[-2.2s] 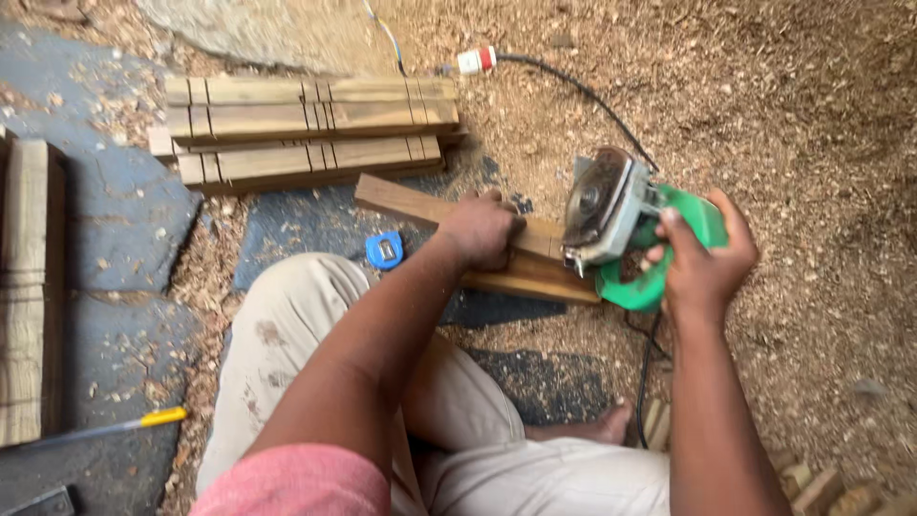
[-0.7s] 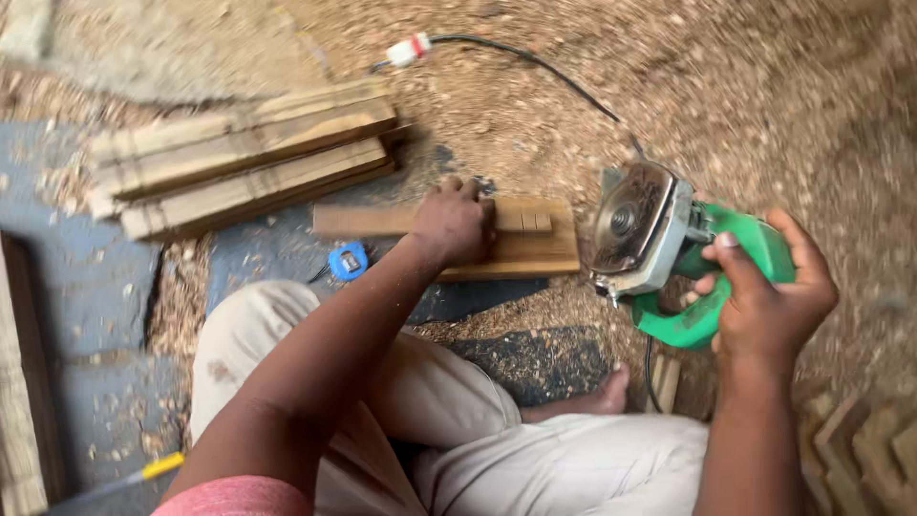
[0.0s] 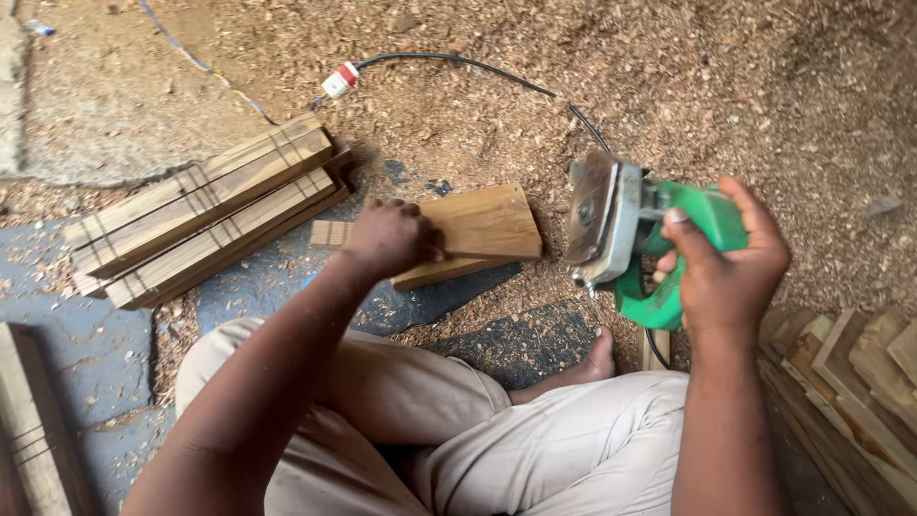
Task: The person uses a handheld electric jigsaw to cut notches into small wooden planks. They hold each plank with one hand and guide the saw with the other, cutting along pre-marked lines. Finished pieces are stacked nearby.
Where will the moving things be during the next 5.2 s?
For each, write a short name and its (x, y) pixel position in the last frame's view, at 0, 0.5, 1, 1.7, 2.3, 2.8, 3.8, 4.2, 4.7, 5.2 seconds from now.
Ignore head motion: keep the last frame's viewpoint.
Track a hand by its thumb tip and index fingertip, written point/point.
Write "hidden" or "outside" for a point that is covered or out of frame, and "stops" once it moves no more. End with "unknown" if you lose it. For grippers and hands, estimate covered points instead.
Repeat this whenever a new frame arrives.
green handheld electric saw: (652, 241) (547, 276) (531, 271) (529, 256) (523, 246) (520, 239) (513, 167) (543, 276) (523, 233) (533, 182)
brown wooden plank: (423, 241) (373, 244) (366, 235) (365, 239) (359, 241) (357, 239) (352, 241) (357, 241) (347, 234) (350, 234)
left hand: (440, 262)/(422, 241) (436, 250)/(429, 226) (430, 252)/(430, 227) (429, 253)/(428, 229) (427, 256)/(426, 231) (427, 257)/(428, 232) (423, 255)/(422, 241) (422, 253)/(422, 234) (419, 251)/(416, 235) (414, 248)/(415, 228)
right hand: (674, 215)/(715, 178) (561, 267)/(588, 221) (546, 274)/(573, 236) (543, 254)/(570, 219) (537, 241)/(566, 205) (537, 231)/(563, 195) (526, 139)/(554, 103) (565, 259)/(594, 215) (544, 226)/(576, 188) (544, 143)/(577, 106)

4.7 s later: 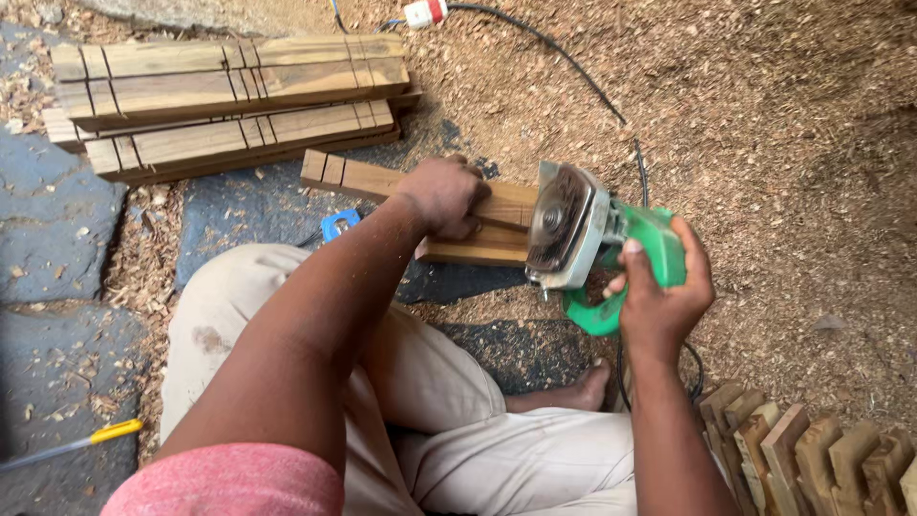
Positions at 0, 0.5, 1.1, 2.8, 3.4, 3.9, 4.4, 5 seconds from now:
green handheld electric saw: (602, 247) (622, 200) (646, 309) (636, 304) (643, 308) (653, 317) (610, 280) (610, 267)
brown wooden plank: (427, 191) (433, 193) (387, 166) (277, 140) stops
pale wooden plank with angled end: outside outside outside outside (476, 205) (450, 202) (440, 201) (438, 199)
left hand: (472, 228)/(470, 210) (470, 224)/(473, 202) (393, 172)/(411, 150) (3, 278)/outside (413, 207)/(423, 190) (490, 232)/(480, 206) stops
right hand: (631, 248)/(671, 222) (656, 169)/(693, 144) (673, 281)/(694, 250) (671, 292)/(693, 256) (657, 288)/(677, 254) (678, 312)/(702, 275) (623, 282)/(656, 255) (628, 265)/(660, 239)

